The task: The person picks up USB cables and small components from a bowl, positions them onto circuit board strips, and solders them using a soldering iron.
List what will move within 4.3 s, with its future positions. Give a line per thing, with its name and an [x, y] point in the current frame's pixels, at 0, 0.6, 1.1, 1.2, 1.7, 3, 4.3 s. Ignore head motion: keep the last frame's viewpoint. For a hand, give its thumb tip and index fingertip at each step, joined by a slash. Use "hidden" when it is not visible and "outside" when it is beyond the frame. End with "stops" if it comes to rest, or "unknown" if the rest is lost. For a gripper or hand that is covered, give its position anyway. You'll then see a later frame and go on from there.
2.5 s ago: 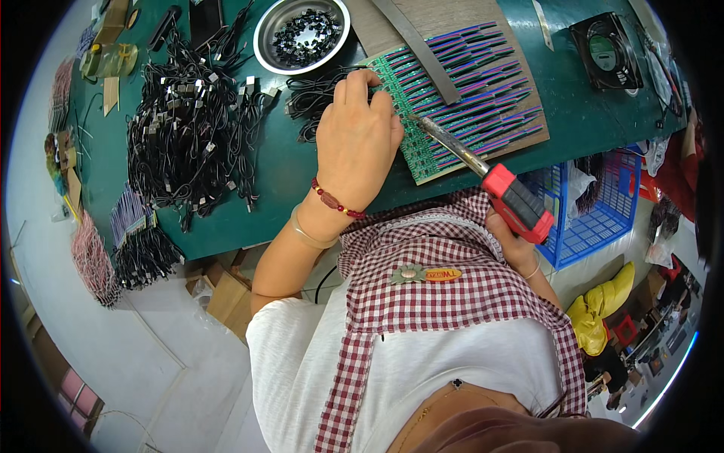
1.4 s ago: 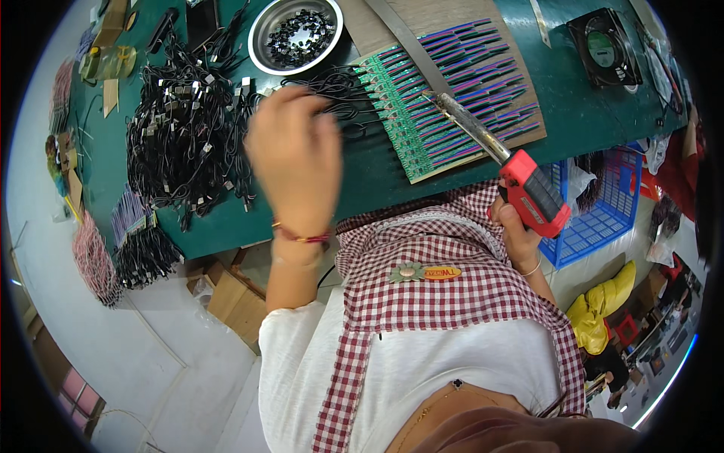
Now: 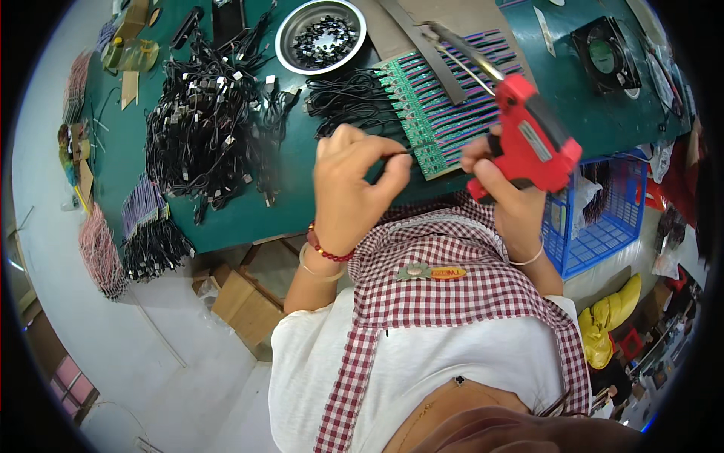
red soldering gun: [526, 122] [478, 113] [490, 101] [508, 102] [481, 109] [477, 106] [513, 192]
black USB cable: [376, 168] [404, 172] [405, 174] [398, 172] [410, 178] [393, 162] [345, 122]
left hand: [380, 150]/[381, 147] [425, 163]/[425, 161] [428, 164]/[422, 165] [425, 162]/[419, 165] [431, 169]/[424, 169] [423, 159]/[419, 157] [401, 125]/[396, 124]
right hand: [485, 160]/[492, 129] [458, 165]/[460, 145] [466, 151]/[476, 124] [470, 150]/[477, 133] [452, 162]/[456, 145] [455, 155]/[461, 132] [493, 220]/[497, 207]

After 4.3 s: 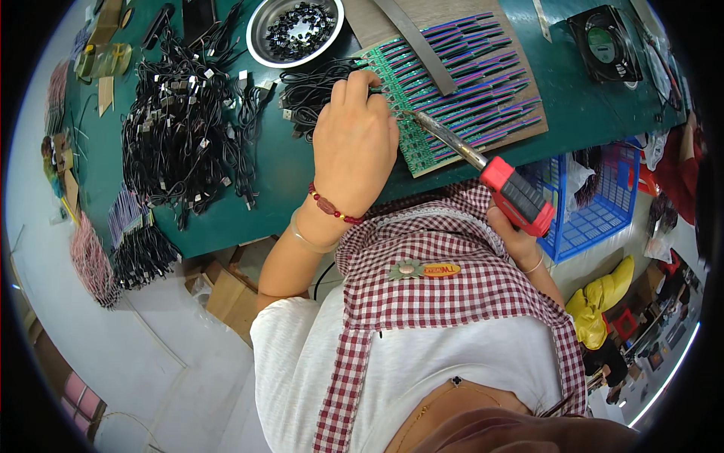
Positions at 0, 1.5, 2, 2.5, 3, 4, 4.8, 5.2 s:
red soldering gun: [506, 185] [511, 192] [556, 168] [564, 159] [564, 150] [481, 115] [497, 110] [516, 182]
black USB cable: hidden hidden [246, 119] [231, 105] [273, 161] [385, 181] [344, 149] [320, 135]
left hand: [385, 118]/[379, 116] [389, 117]/[385, 108] [354, 119]/[345, 100] [251, 95]/[219, 80] [297, 174]/[296, 156] [416, 169]/[408, 172] [394, 142]/[390, 137] [388, 128]/[385, 124]
right hand: [485, 213]/[489, 201] [489, 222]/[492, 209] [527, 189]/[527, 160] [539, 180]/[537, 150] [540, 171]/[536, 141] [438, 163]/[442, 148] [462, 155]/[467, 141] [493, 212]/[498, 198]

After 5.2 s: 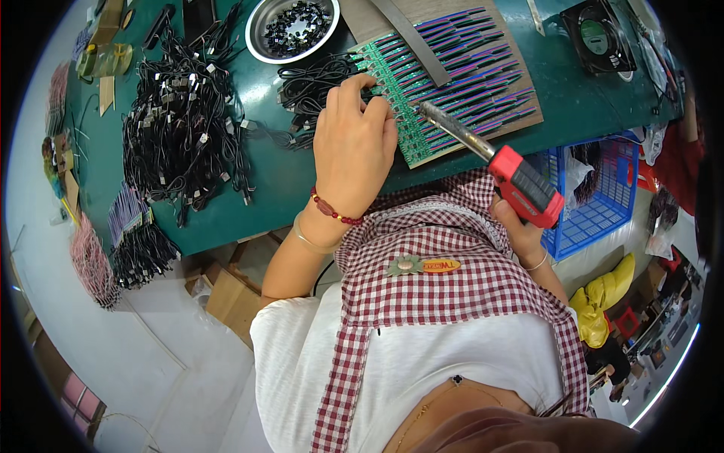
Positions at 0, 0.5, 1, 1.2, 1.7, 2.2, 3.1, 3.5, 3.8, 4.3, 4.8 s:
red soldering gun: [514, 174] [507, 182] [511, 190] [506, 190] [518, 188] [560, 161] [572, 160] [585, 142] [586, 154] stops
left hand: [385, 121]/[381, 117] [385, 119]/[381, 115] [387, 120]/[383, 111] [385, 119]/[383, 112] [385, 119]/[386, 111] [269, 35]/[262, 30] outside outside/[190, 416] outside outside [226, 105]/[227, 67]
right hand: [491, 205]/[496, 191] [487, 212]/[490, 203] [489, 217]/[492, 206] [487, 218]/[489, 208] [493, 215]/[494, 205] [537, 181]/[531, 156] [548, 178]/[544, 151] [563, 161]/[554, 135] [563, 173]/[554, 145] stops

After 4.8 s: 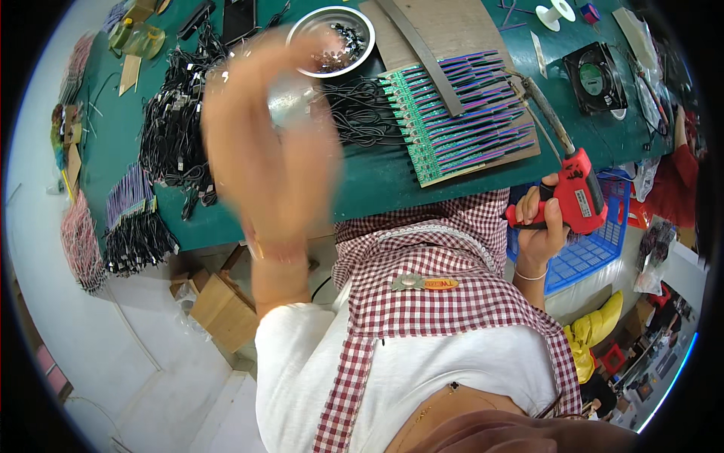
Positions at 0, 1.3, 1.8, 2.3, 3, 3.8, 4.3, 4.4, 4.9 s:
red soldering gun: [577, 182] [587, 176] [585, 176] [507, 155] [447, 168] [504, 172] [522, 146] [509, 146] [509, 146]
black USB cable: hidden [297, 144] [283, 126] [412, 203] hidden hidden [427, 194] stops
left hand: [297, 90]/[299, 60] [278, 140]/[281, 126] [296, 127]/[296, 114] [412, 216]/[414, 200] [380, 232]/[375, 225] [442, 227]/[427, 226] [443, 189]/[436, 186] stops
right hand: [556, 199]/[548, 175] [569, 190]/[559, 166] [563, 193]/[555, 166] [457, 193]/[475, 153] [419, 214]/[429, 172] [463, 211]/[482, 177] [482, 183]/[499, 151] [472, 183]/[480, 162] [472, 187]/[474, 173]

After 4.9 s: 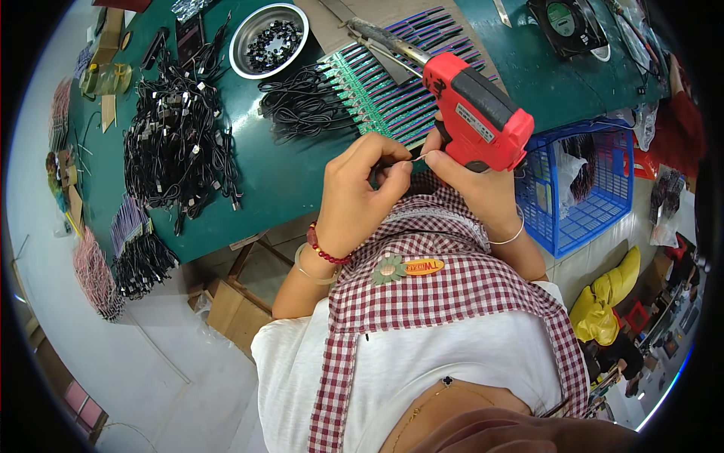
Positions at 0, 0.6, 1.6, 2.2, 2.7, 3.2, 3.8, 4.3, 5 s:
red soldering gun: [466, 104] [456, 103] [494, 178] [494, 182] [494, 185] [500, 188] [495, 188] [497, 190] [489, 193]
black USB cable: [379, 173] [382, 177] [313, 139] [305, 133] stops
left hand: [403, 166]/[397, 164] [393, 163]/[390, 159] [360, 130]/[358, 124] [360, 128]/[359, 122] stops
right hand: [431, 158]/[431, 142] [422, 155]/[425, 139] [475, 212]/[476, 199] [472, 215]/[472, 205] [473, 217]/[473, 206] [476, 218]/[477, 207] [472, 218]/[475, 208] stops

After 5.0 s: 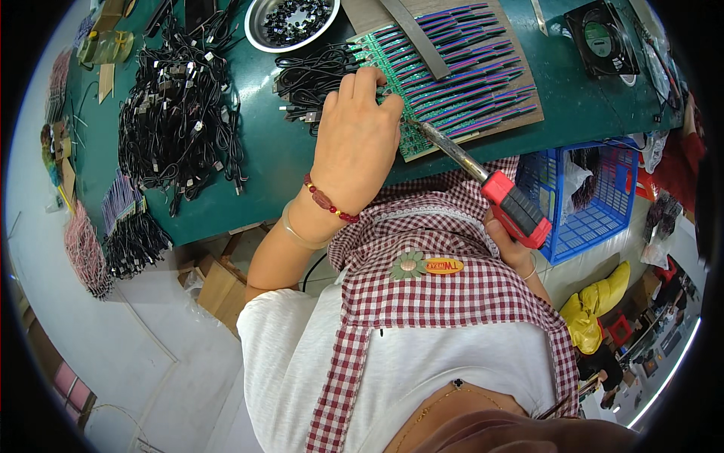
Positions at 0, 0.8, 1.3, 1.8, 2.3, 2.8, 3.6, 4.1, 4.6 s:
red soldering gun: [506, 198] [531, 189] [570, 160] [543, 140] [484, 114] [485, 124] [487, 125] [473, 114] [465, 122]
black USB cable: [317, 116] [317, 112] [347, 127] hidden hidden hidden hidden hidden hidden
black USB cable: hidden hidden [227, 136] [304, 135] [337, 149] [345, 170] [397, 179] [381, 180] [396, 178]
left hand: [389, 120]/[391, 111] [385, 131]/[389, 115] [235, 143]/[223, 143] [314, 138]/[307, 123] [365, 156]/[360, 136] [368, 176]/[367, 164] [414, 180]/[410, 160] [409, 170]/[401, 176] [415, 166]/[408, 164]
right hand: [483, 226]/[487, 213] [504, 213]/[503, 197] [554, 181]/[538, 149] [488, 170]/[501, 126] [431, 165]/[430, 155] [429, 173]/[433, 158] [439, 169]/[440, 163] [432, 165]/[437, 147] [438, 179]/[444, 151]

